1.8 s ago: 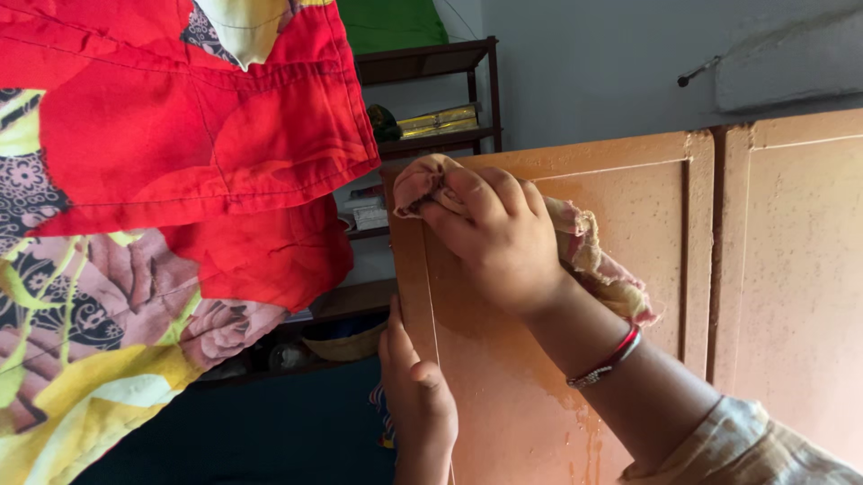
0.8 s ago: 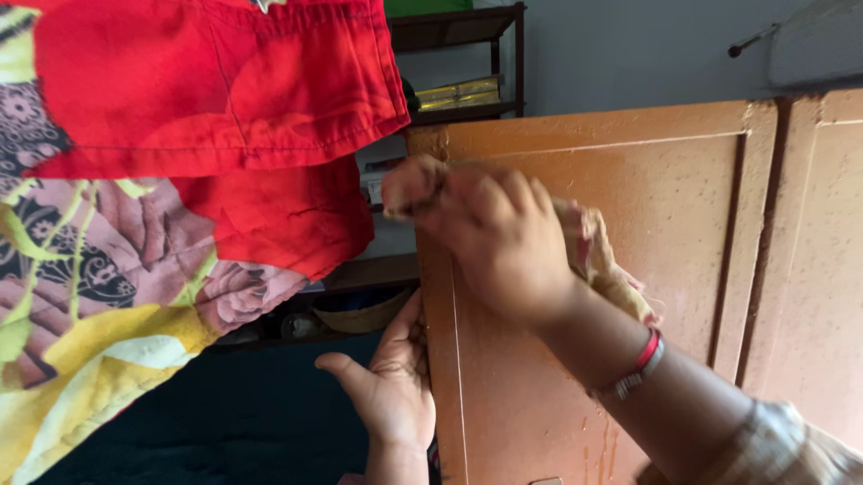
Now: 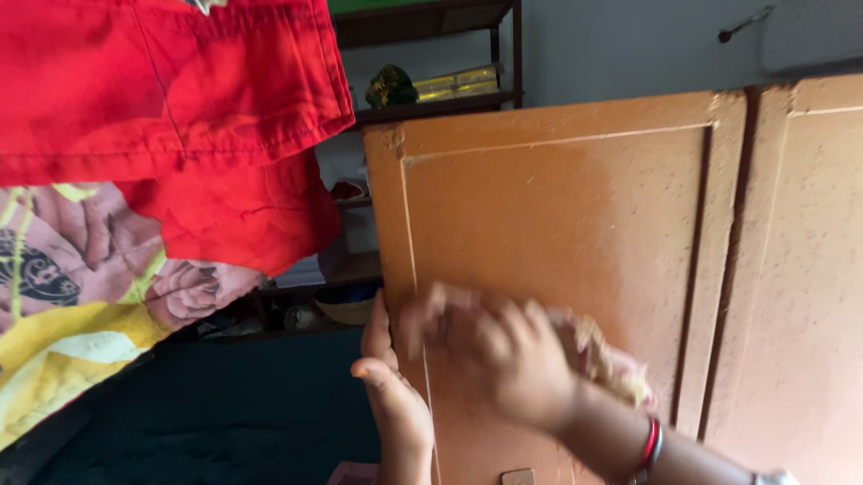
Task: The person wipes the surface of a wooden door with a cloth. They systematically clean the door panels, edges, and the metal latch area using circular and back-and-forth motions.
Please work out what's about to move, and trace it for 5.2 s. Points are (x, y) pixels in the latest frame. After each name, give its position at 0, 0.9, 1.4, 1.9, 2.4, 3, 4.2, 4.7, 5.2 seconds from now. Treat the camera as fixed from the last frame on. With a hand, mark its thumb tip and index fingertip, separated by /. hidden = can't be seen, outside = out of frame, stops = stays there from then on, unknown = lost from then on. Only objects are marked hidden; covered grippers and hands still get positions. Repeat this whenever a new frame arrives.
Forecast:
pink and beige cleaning cloth: (546, 339) (713, 101) (721, 143) (649, 173) (702, 163) (736, 126) (712, 246) (719, 198) (704, 123)
orange-brown wooden door panel: (553, 330) (577, 314) (584, 318) (577, 321) (573, 319) (575, 324) (552, 311) (551, 316) (543, 321)
left hand: (355, 375)/(390, 288) (518, 163)/(465, 112) (473, 167)/(480, 105) (523, 194)/(513, 116) (595, 229)/(570, 161) (593, 239)/(571, 169) (596, 287)/(577, 235) (599, 294)/(580, 244) (597, 293)/(576, 244)
right hand: (455, 354)/(450, 318) (712, 99)/(684, 77) (708, 171)/(685, 149) (632, 185)/(598, 168) (691, 177)/(659, 161) (743, 152)/(727, 111) (713, 278)/(694, 244) (719, 231)/(705, 192) (678, 146)/(669, 113)

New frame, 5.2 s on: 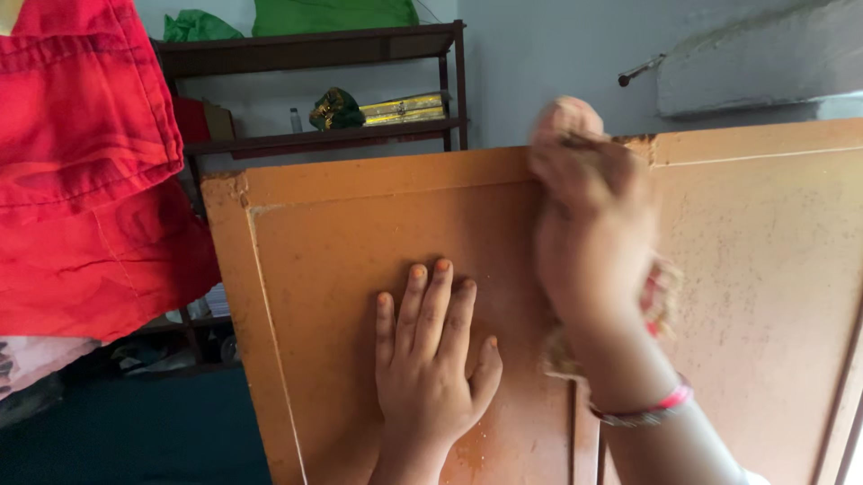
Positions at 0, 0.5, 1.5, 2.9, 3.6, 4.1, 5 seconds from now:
pink and beige cleaning cloth: (580, 162) (616, 153) (554, 306) (584, 369) (602, 371) (593, 410) (554, 252)
orange-brown wooden door panel: (425, 370) (431, 372) (431, 362) (427, 352) (428, 340) (423, 327) (437, 370)
left hand: (486, 339)/(464, 285) (484, 341)/(464, 290) (484, 346)/(466, 290) (458, 382)/(465, 329) (465, 386)/(464, 333) (460, 388)/(457, 335) (441, 409)/(434, 355)
right hand: (558, 184)/(544, 150) (611, 172)/(594, 146) (547, 344)/(529, 309) (574, 376)/(571, 362) (608, 388)/(593, 371) (596, 434)/(585, 408) (547, 259)/(524, 268)

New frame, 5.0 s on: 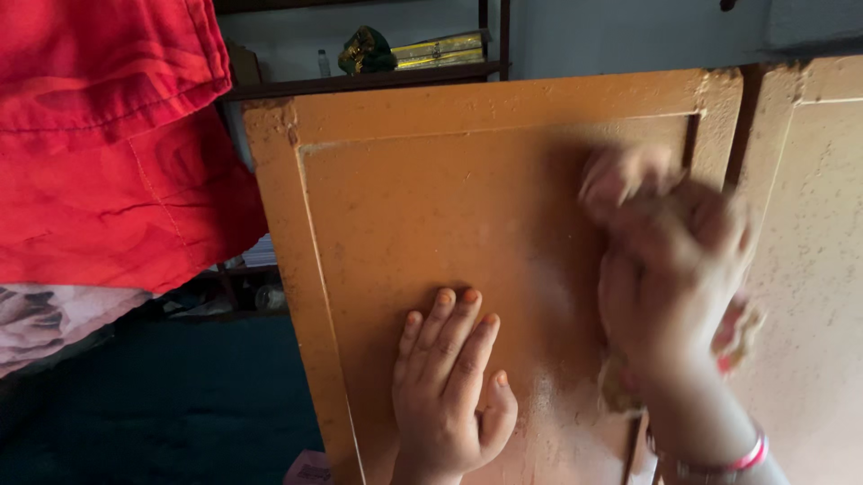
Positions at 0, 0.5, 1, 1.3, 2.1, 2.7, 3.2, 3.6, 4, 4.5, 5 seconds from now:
pink and beige cleaning cloth: (636, 202) (627, 176) (525, 210) (626, 170) (493, 149) (519, 219) (597, 193) (551, 421) (546, 408) (501, 352) (470, 291)
orange-brown wooden door panel: (492, 330) (495, 330) (495, 345) (489, 343) (501, 351) (494, 359) (483, 322) (485, 316) (475, 301) (489, 338) (491, 312)
left hand: (495, 372)/(489, 314) (495, 379)/(487, 320) (494, 375)/(486, 321) (491, 366)/(483, 311) (385, 318)/(331, 256) (362, 337)/(272, 286) (367, 384)/(293, 322) (394, 398)/(324, 337) (393, 409)/(325, 351) (354, 481)/(325, 370) outside/(321, 381)
right hand: (626, 210)/(599, 220) (618, 227)/(591, 200) (445, 222)/(421, 203) (598, 172)/(571, 155) (361, 134)/(324, 120) (393, 256)/(372, 225) (606, 219)/(573, 202) (529, 426)/(520, 406) (529, 407)/(530, 409) (485, 346)/(495, 332) (445, 308)/(440, 300)

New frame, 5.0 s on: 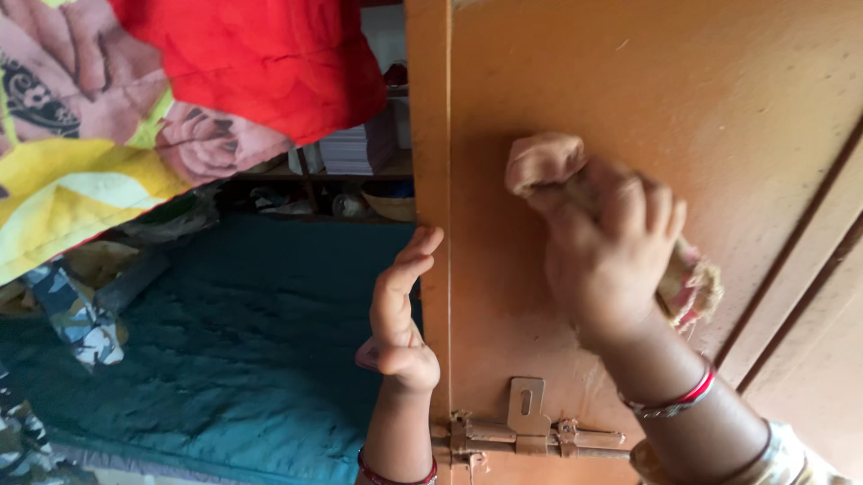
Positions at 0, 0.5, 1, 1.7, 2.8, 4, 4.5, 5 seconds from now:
pink and beige cleaning cloth: (580, 189) (545, 307) (545, 287) (532, 362) (533, 402) (598, 313) (671, 355) (687, 331)
orange-brown wooden door panel: (607, 202) (603, 201) (618, 205) (605, 219) (583, 223) (579, 200) (580, 220) (561, 221)
left hand: (378, 365)/(429, 260) (343, 359)/(419, 265) (329, 327)/(392, 230) (344, 294)/(406, 255) (347, 295)/(447, 276) (495, 335)/(450, 292) (490, 342)/(449, 300) (494, 346)/(449, 306)
right hand: (552, 204)/(547, 197) (492, 322)/(479, 299) (481, 299)/(469, 280) (455, 412)/(434, 371) (457, 422)/(443, 395) (585, 320)/(587, 309) (658, 360)/(648, 341) (674, 345)/(671, 329)

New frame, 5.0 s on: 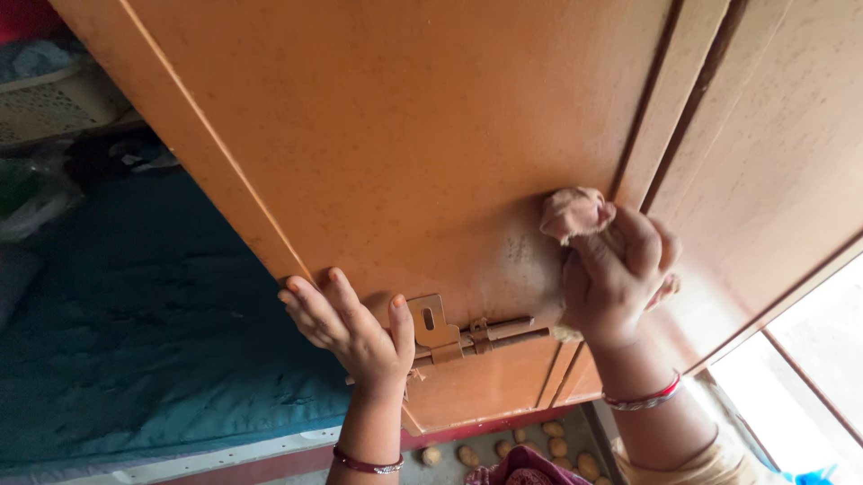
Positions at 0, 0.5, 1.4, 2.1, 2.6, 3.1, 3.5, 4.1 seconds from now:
pink and beige cleaning cloth: (591, 229) (548, 253) (512, 302) (490, 315) (467, 318) (472, 300) (516, 254) (540, 313)
orange-brown wooden door panel: (438, 135) (437, 140) (469, 168) (442, 178) (442, 171) (459, 168) (463, 166) (454, 184)
metal sliding bolt with hasp: (442, 344) (442, 344) (459, 354) (431, 357) (431, 357) (431, 357) (431, 357) (441, 354)
left hand: (397, 298)/(331, 271) (405, 302)/(358, 274) (459, 419)/(462, 404) (289, 301)/(278, 246) (245, 330)/(296, 237) (325, 322)/(308, 257) (449, 368)/(406, 329) (446, 368)/(412, 329)
right hand: (580, 247)/(574, 231) (539, 264)/(535, 262) (503, 313)/(497, 311) (454, 321)/(444, 300) (397, 338)/(383, 322) (446, 301)/(442, 285) (503, 262)/(500, 259) (537, 333)/(526, 323)

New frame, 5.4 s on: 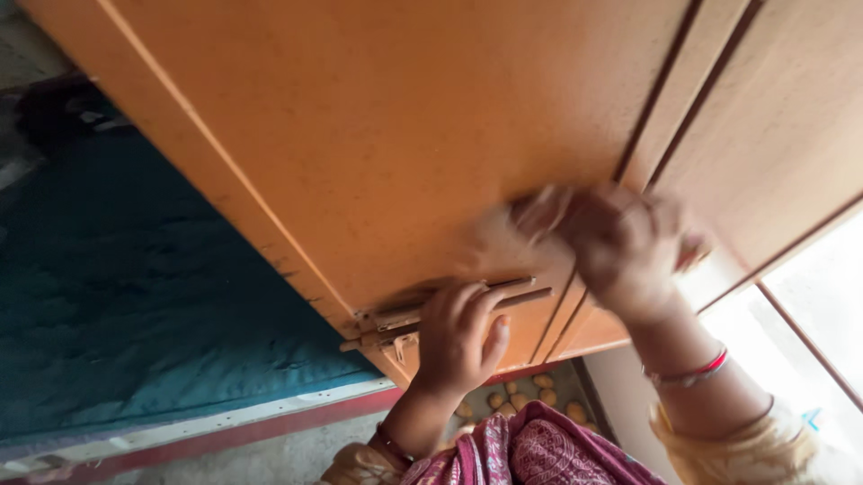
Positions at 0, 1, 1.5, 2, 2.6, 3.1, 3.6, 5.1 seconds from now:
pink and beige cleaning cloth: (580, 222) (621, 259) (636, 194) (677, 25) outside outside outside outside
orange-brown wooden door panel: (425, 135) (428, 133) (427, 94) (452, 92) (444, 121) (437, 126) (457, 131) (462, 166)
metal sliding bolt with hasp: (452, 318) (466, 329) (468, 335) (543, 326) hidden hidden hidden hidden
left hand: (504, 318)/(497, 289) (546, 324)/(534, 319) (548, 326)/(540, 320) (523, 245)/(523, 199) (515, 243)/(515, 202) (469, 217)/(435, 166) (455, 197)/(440, 150) (430, 244)/(422, 196)
right hand: (555, 229)/(557, 219) (606, 257)/(609, 252) (616, 202)/(602, 188) (663, 81)/(641, 46) outside outside outside outside

